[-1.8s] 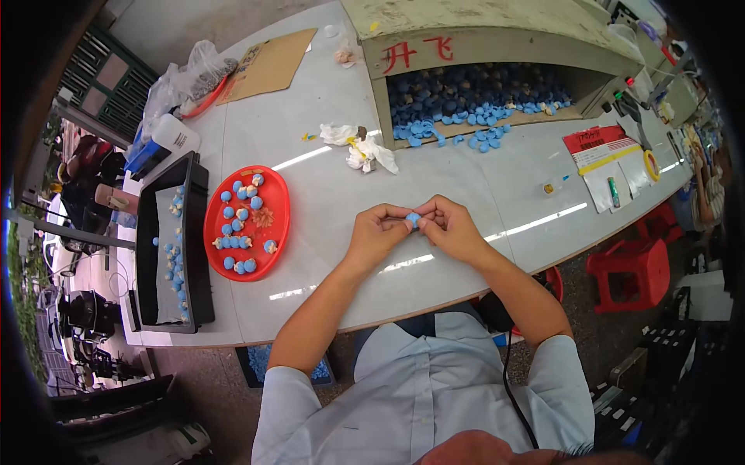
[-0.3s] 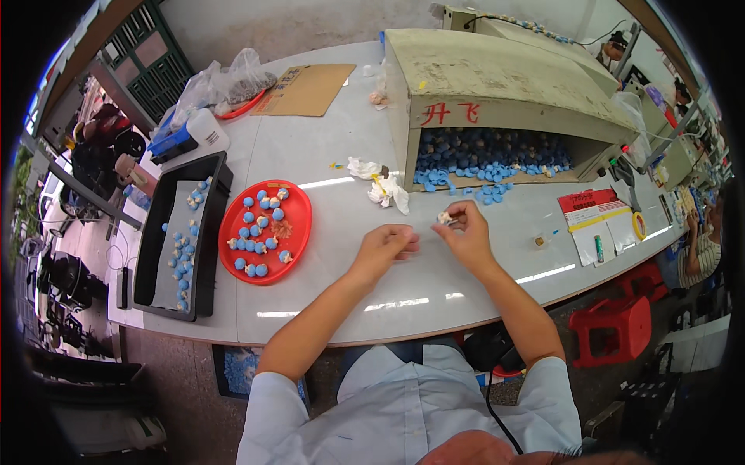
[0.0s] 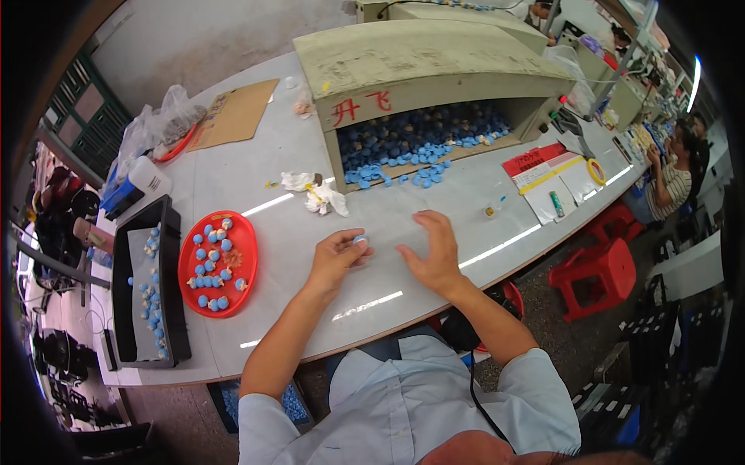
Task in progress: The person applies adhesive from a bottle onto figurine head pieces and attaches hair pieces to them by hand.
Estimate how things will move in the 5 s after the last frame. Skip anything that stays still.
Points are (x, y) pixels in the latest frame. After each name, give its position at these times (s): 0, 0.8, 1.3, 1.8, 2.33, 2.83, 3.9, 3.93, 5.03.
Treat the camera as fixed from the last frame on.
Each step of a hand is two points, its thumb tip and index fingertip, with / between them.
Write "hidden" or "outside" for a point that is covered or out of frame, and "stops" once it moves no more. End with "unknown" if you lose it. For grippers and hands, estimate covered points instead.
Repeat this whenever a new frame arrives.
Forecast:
blue-haired figurine head: (360, 241) (365, 258) (360, 255) (361, 256) (366, 259) stops
glue bottle with blue nozzle: (492, 209) (406, 250) (408, 254) (409, 254) (408, 260) (400, 266) (397, 273) (397, 273) (404, 268)
left hand: (366, 239)/(366, 232) (366, 261)/(368, 248) (359, 257)/(365, 247) (359, 259)/(364, 247) (368, 263)/(370, 250) (371, 269)/(375, 256) (367, 260)/(371, 253) stops
right hand: (411, 242)/(422, 220) (401, 257)/(405, 234) (398, 260)/(399, 240) (401, 260)/(401, 239) (403, 263)/(401, 247) (395, 268)/(394, 256) (392, 275)/(394, 264) (392, 275)/(394, 264) (396, 270)/(399, 258)

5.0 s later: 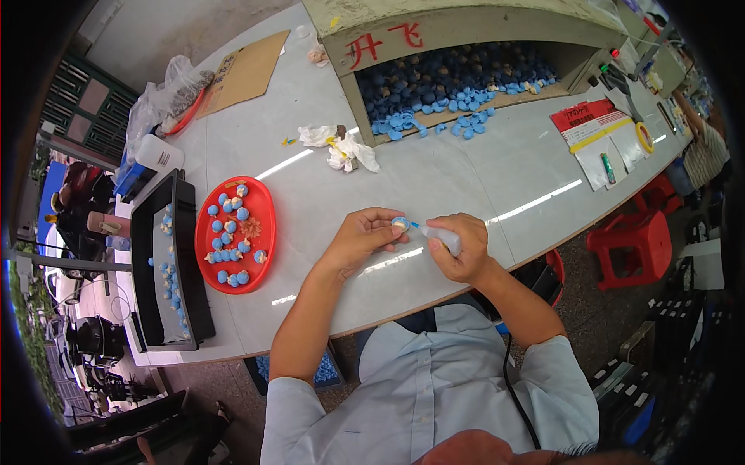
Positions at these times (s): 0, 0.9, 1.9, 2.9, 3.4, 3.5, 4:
blue-haired figurine head: (399, 224) (397, 221) (396, 220) (397, 219) (397, 214) (390, 213) (384, 202)
glue bottle with blue nozzle: (443, 238) (443, 240) (441, 237) (547, 165) stops
left hand: (402, 226)/(405, 216) (398, 227)/(401, 209) (396, 223)/(400, 210) (401, 231)/(396, 211) (400, 223)/(397, 202) (396, 221)/(392, 201) (390, 208)/(384, 191)
right hand: (434, 237)/(437, 223) (435, 240)/(435, 225) (431, 240)/(432, 223) (539, 170)/(549, 159) (548, 183)/(554, 176) (515, 174)/(516, 165) (451, 161)/(450, 155)

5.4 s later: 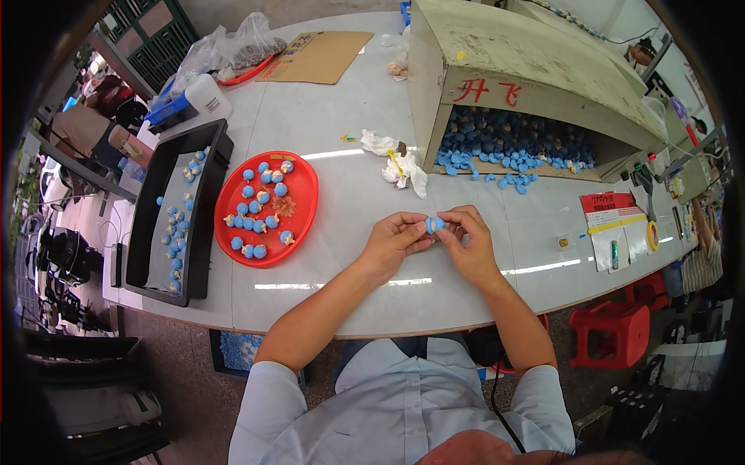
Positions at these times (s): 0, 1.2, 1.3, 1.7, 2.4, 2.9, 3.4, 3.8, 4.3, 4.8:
blue-haired figurine head: (431, 226) (427, 231) (428, 233) (429, 237) (430, 241) (430, 230) (429, 229) (427, 233) (432, 233) (431, 244)
blue hair piece: (439, 223) (429, 228) (430, 229) (430, 236) (431, 239) (431, 229) (429, 226) (428, 231) (430, 231) (432, 240)
left hand: (423, 222)/(427, 219) (420, 220)/(428, 227) (421, 222)/(428, 228) (426, 225)/(429, 230) (428, 230)/(429, 233) (429, 224)/(429, 225) (423, 223)/(422, 219) (424, 232)/(425, 226) (422, 224)/(434, 224) (428, 233)/(438, 235)
right hand: (443, 232)/(441, 216) (434, 229)/(438, 230) (436, 225)/(437, 233) (434, 225)/(438, 233) (434, 228)/(439, 237) (438, 221)/(437, 224) (438, 231)/(435, 223) (432, 235)/(431, 227) (430, 242)/(440, 228) (423, 253)/(437, 235)

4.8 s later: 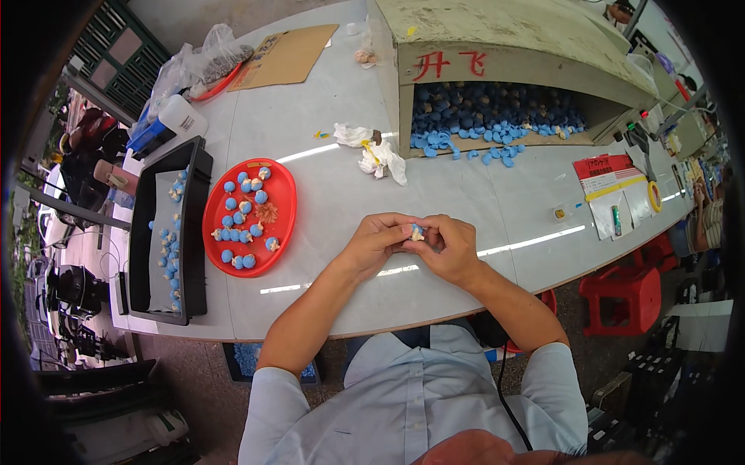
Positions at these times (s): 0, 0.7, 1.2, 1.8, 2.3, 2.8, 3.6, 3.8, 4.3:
left hand: (411, 222)/(424, 222) (407, 216)/(422, 223) (410, 217)/(422, 226) (408, 216)/(421, 227) (409, 217)/(421, 211) (411, 222)/(420, 211) (415, 226)/(416, 208) (417, 229)/(413, 208) (414, 226)/(415, 213)
right hand: (409, 243)/(421, 223) (427, 230)/(432, 219) (430, 225)/(435, 226) (430, 226)/(434, 227) (423, 228)/(429, 215) (426, 229)/(428, 215) (426, 228)/(431, 212) stops

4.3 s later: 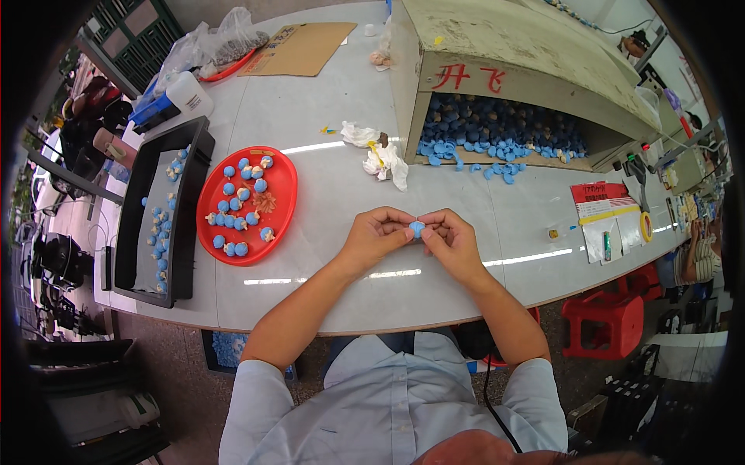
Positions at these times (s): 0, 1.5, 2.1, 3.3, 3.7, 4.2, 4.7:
blue-haired figurine head: (417, 229) (388, 210) hidden (233, 232) stops
glue bottle with blue nozzle: (556, 232) (556, 232) (556, 232) (556, 232) (556, 232) (504, 215) (457, 258)
blue hair piece: (417, 228) (388, 207) hidden (233, 232) stops
blue-haired figurine head: hidden hidden hidden (419, 224) (403, 225) (395, 236) (410, 242)
left hand: (412, 230)/(413, 218) (397, 215)/(386, 193) (255, 214)/(246, 194) (419, 221)/(421, 215) (405, 227)/(406, 218) (397, 240)/(399, 229) (413, 245)/(416, 236)
right hand: (425, 229)/(422, 220) (430, 215)/(425, 209) (493, 141)/(493, 136) (427, 230)/(430, 200) (538, 236)/(563, 232) (498, 217)/(510, 210) (446, 258)/(449, 242)

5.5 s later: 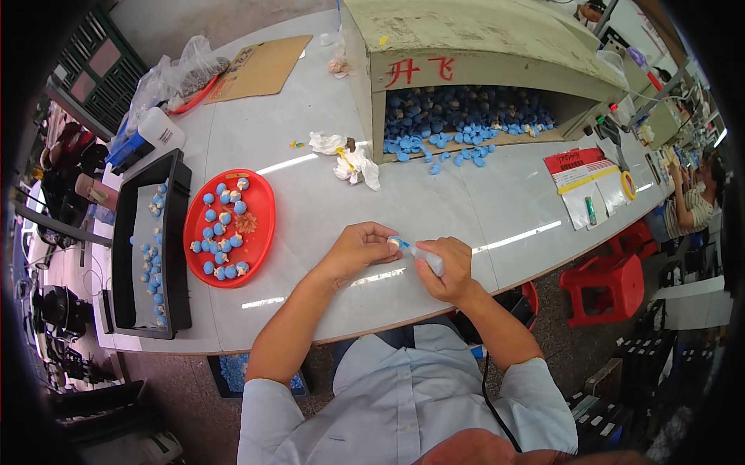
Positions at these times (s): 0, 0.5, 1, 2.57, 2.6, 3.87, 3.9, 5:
glue bottle with blue nozzle: (428, 258) (425, 264) (425, 264) (433, 255) (434, 255) (533, 200) stops
blue-haired figurine head: (395, 243) (391, 241) (392, 242) (390, 235) (390, 235) (387, 228) (385, 227) (382, 219)
left hand: (395, 245)/(397, 236) (394, 242)/(394, 235) (393, 244)/(395, 237) (391, 241)/(392, 224) (391, 241)/(393, 224) (389, 233)/(388, 218) (388, 232)/(387, 217) (384, 222)/(381, 210)
right hand: (420, 257)/(425, 246) (417, 261)/(422, 251) (416, 262)/(423, 250) (423, 257)/(427, 241) (423, 257)/(427, 241) (514, 209)/(524, 199) (498, 206)/(504, 194) (425, 198)/(427, 189)

